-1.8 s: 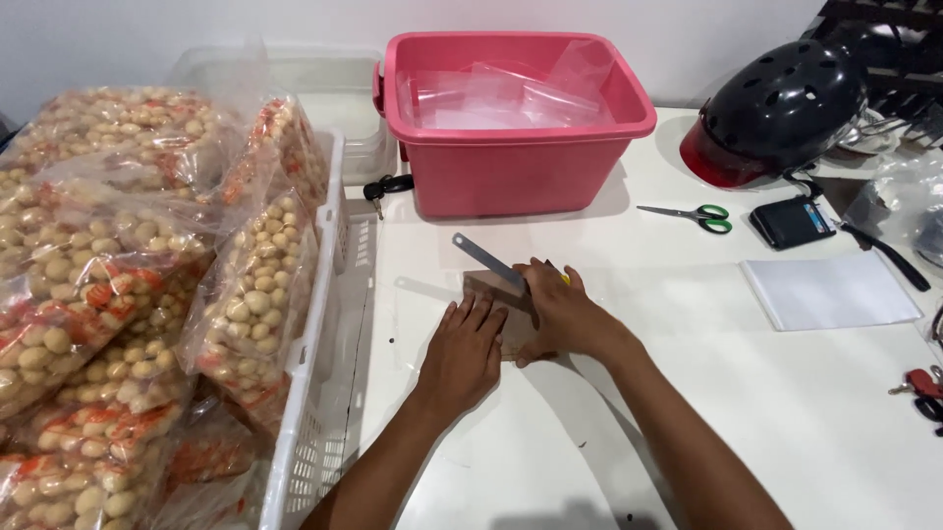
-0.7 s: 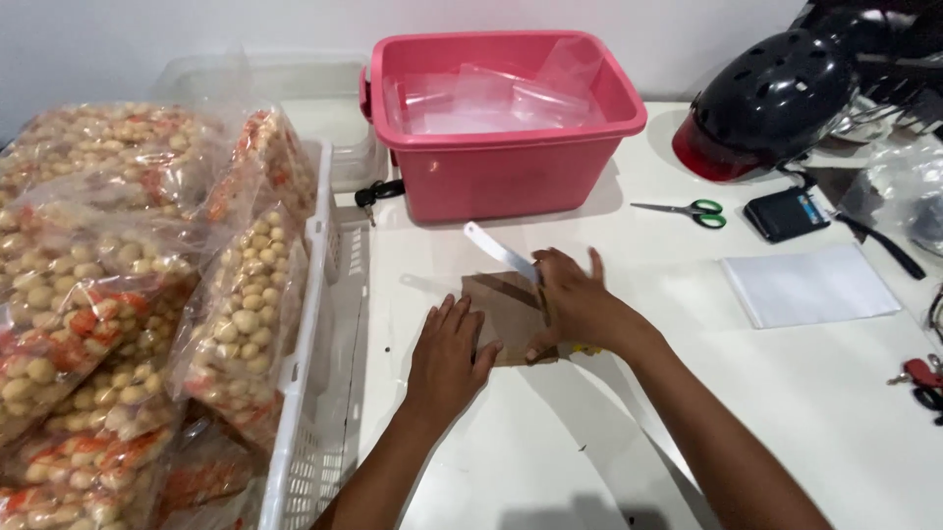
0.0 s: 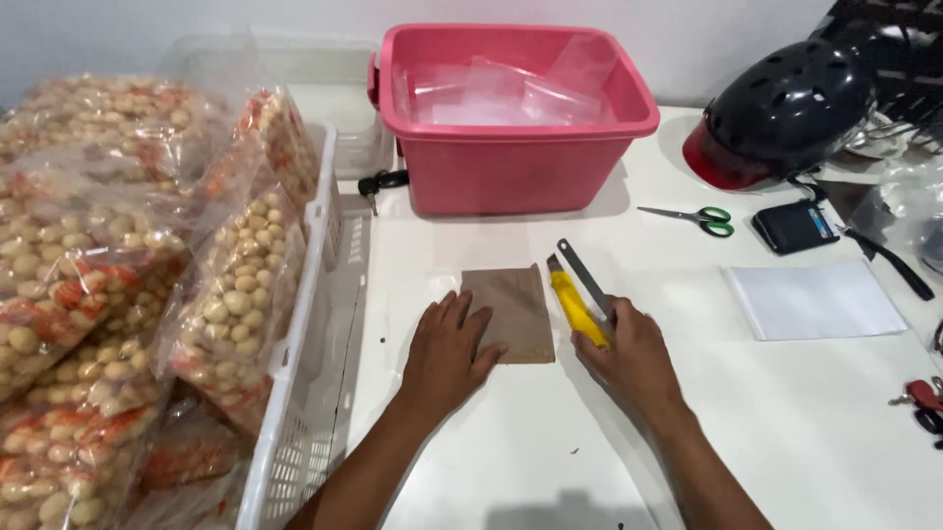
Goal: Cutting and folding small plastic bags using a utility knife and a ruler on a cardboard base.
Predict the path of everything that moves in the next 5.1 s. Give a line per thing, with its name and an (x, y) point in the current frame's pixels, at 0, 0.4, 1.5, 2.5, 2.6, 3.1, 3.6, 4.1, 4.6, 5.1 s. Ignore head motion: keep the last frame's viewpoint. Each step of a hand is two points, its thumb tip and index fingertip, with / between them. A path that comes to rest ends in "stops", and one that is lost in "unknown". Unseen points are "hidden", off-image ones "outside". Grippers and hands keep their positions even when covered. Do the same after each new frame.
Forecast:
steel ruler: (589, 284) (581, 283) (530, 309) (536, 326) (536, 325) (544, 324) (539, 327) (529, 324) stops
yellow utility knife: (576, 306) (578, 305) (612, 302) (612, 302) (612, 302) (612, 302) (612, 302) (612, 302) (612, 302) (603, 293)
left hand: (502, 345)/(488, 312) (503, 345)/(489, 310) (503, 347)/(491, 310) (524, 344)/(522, 303) (525, 344)/(523, 305) (524, 340)/(512, 297) (522, 341)/(510, 297) (515, 338)/(509, 299) (521, 315)/(522, 282) (535, 344)/(526, 285)
right hand: (570, 341)/(607, 309) (570, 335)/(596, 328) (532, 349)/(533, 333) (536, 344)/(534, 313) (537, 342)/(533, 311) (543, 342)/(542, 309) (538, 350)/(537, 312) (531, 346)/(525, 312) (532, 345)/(526, 311) (605, 299)/(604, 268)

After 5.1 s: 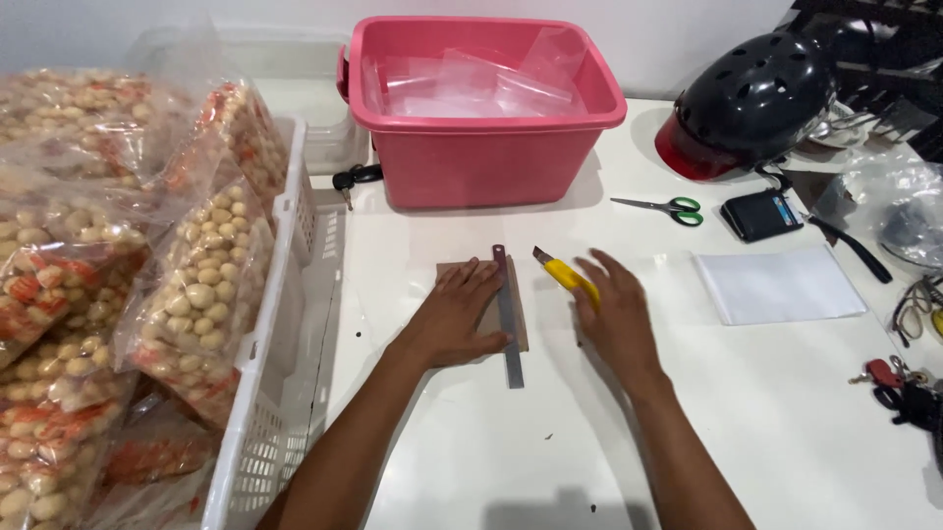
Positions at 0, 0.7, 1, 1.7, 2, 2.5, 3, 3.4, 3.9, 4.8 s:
yellow utility knife: (573, 283) (542, 286) (531, 291) (518, 287) (517, 285) (516, 284) (545, 340) (518, 283) (524, 352) (564, 267)
right hand: (579, 289)/(577, 259) (547, 306)/(545, 271) (535, 306)/(534, 277) (529, 299)/(527, 274) (527, 297)/(526, 271) (523, 295)/(519, 273) (569, 359)/(544, 323) (530, 298)/(525, 273) (537, 387)/(530, 351) (535, 317)/(552, 278)

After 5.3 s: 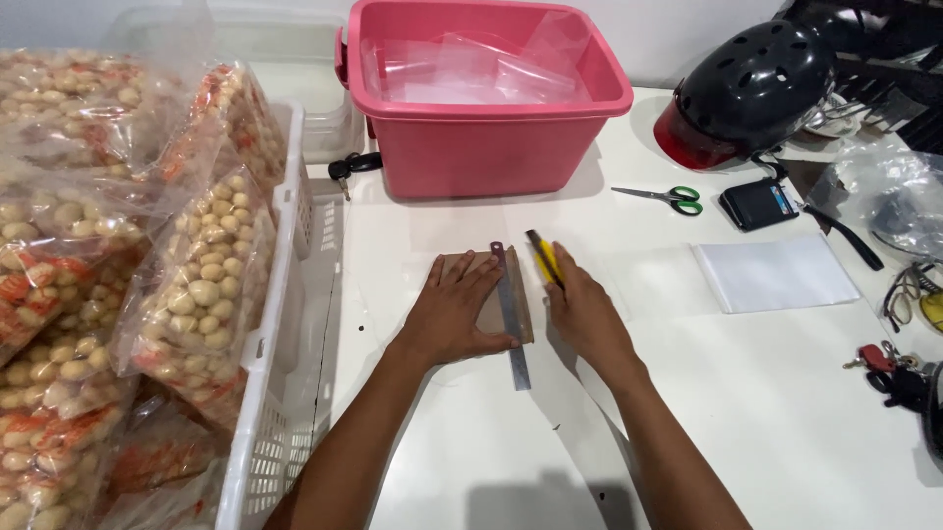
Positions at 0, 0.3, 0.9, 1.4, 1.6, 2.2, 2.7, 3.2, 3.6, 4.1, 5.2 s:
steel ruler: (510, 314) (509, 314) (508, 313) (509, 314) (510, 314) (510, 309) (512, 310) (502, 308) (506, 316) (506, 358) (506, 358)
yellow utility knife: (550, 264) (527, 277) (542, 349) (567, 259) (576, 255) (596, 259) (606, 253) (642, 254) (631, 254) (575, 279) (612, 282)
small clear plastic bags: (455, 287) (456, 287) (455, 287) (454, 287) (457, 288) (452, 287) (445, 293) (429, 298) (432, 293) (448, 266) (487, 241)
clear plastic strip: (582, 283) (582, 283) (582, 283) (578, 285) (586, 285) (612, 282) (633, 280) (663, 280) stops
left hand: (520, 341)/(502, 273) (518, 343)/(501, 272) (517, 343)/(500, 266) (522, 342)/(502, 272) (519, 341)/(502, 272) (520, 336)/(497, 268) (523, 333)/(487, 264) (499, 312)/(464, 266) (475, 292)/(477, 266) (437, 257)/(441, 244) (446, 246)/(457, 243)
right hand: (552, 283)/(558, 243) (532, 293)/(526, 263) (570, 376)/(535, 352) (528, 301)/(550, 266) (534, 303)/(555, 265) (545, 302)/(580, 268) (549, 292)/(589, 259) (582, 286)/(622, 256) (574, 282)/(614, 258) (546, 309)/(560, 284) (527, 258)/(515, 254)

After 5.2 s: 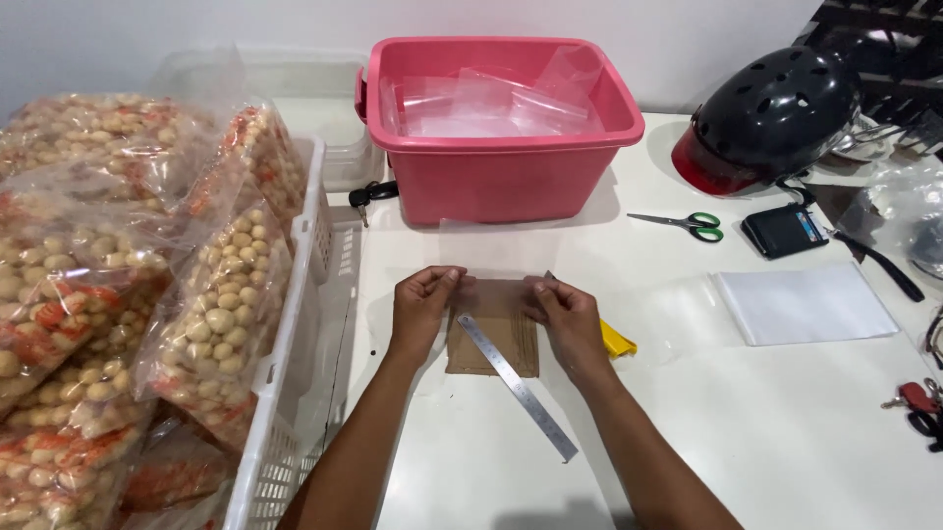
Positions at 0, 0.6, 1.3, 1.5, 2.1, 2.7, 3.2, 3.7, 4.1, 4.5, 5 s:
small clear plastic bags: (498, 268) (506, 271) (504, 277) (502, 284) (511, 279) (494, 287) (480, 294) (503, 293) (489, 291) (489, 287) (498, 285)
left hand: (458, 272)/(469, 269) (467, 278)/(476, 275) (469, 277)/(473, 279) (471, 277)/(473, 278) (459, 275)/(472, 276) (459, 276)/(461, 263) (445, 263)/(443, 253) (472, 287)/(467, 269) (463, 270)/(458, 261) stops
right hand: (538, 285)/(526, 281) (544, 281)/(546, 277) (551, 278)/(548, 282) (552, 279)/(546, 282) (562, 277)/(559, 275) (552, 285)/(540, 292) (531, 298)/(527, 326) (520, 305)/(514, 306) (512, 322)/(506, 321) (519, 301)/(521, 325) (521, 308)/(553, 266)

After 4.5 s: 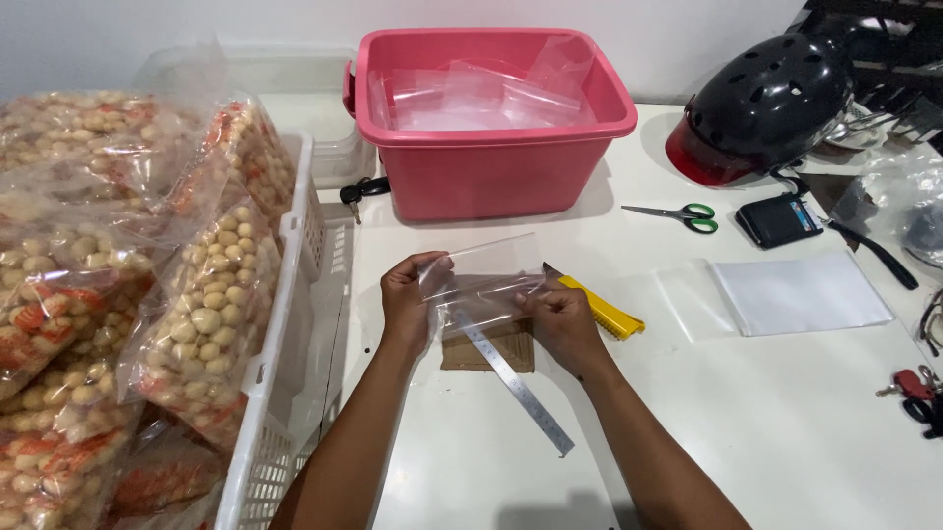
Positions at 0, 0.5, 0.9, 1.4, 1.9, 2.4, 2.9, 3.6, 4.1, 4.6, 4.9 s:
small clear plastic bags: (483, 283) (492, 281) (502, 276) (502, 286) (505, 291) (504, 292) (499, 287) (503, 298) (492, 291) (522, 288) (521, 280)
left hand: (452, 261)/(447, 254) (452, 264)/(454, 250) (460, 273)/(460, 240) (482, 283)/(480, 274) (488, 291)/(484, 277) (490, 295)/(486, 280) (484, 287)/(478, 273) (490, 283)/(503, 283) (471, 256)/(477, 255) (489, 270)/(491, 265) (489, 265)/(491, 262)
right hand: (513, 296)/(515, 320) (515, 303)/(547, 260) (525, 296)/(556, 246) (526, 290)/(538, 253) (531, 283)/(541, 273) (514, 300)/(526, 268) (537, 279)/(549, 264) (488, 308)/(510, 248) (533, 284)/(529, 280) (564, 256)/(560, 251) (543, 290)/(550, 256)

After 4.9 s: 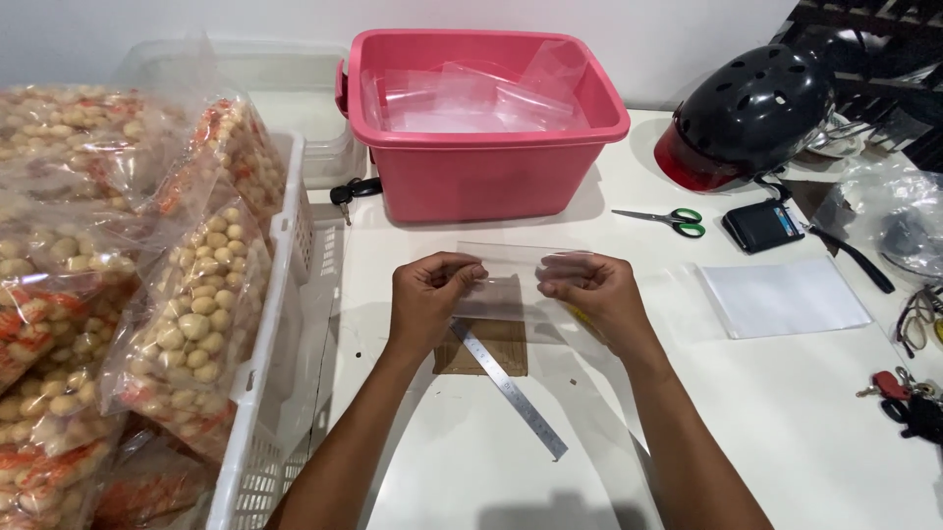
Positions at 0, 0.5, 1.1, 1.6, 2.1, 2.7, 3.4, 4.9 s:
small clear plastic bags: (516, 283) (529, 268) (499, 228) (501, 244) (512, 120) (479, 87) (480, 99) (480, 99)
left hand: (484, 267)/(486, 264) (488, 272)/(484, 266) (473, 259)/(469, 255) (469, 266)/(465, 257) (462, 313)/(431, 267) (498, 370)/(460, 312) (498, 346)/(474, 304) (496, 390)/(510, 392)
right hand: (538, 292)/(544, 259) (556, 273)/(579, 220) (496, 305)/(489, 266) (602, 244)/(605, 212) (572, 132)/(584, 124) (505, 95)/(521, 50) (499, 339)/(494, 326) (547, 328)/(548, 296)

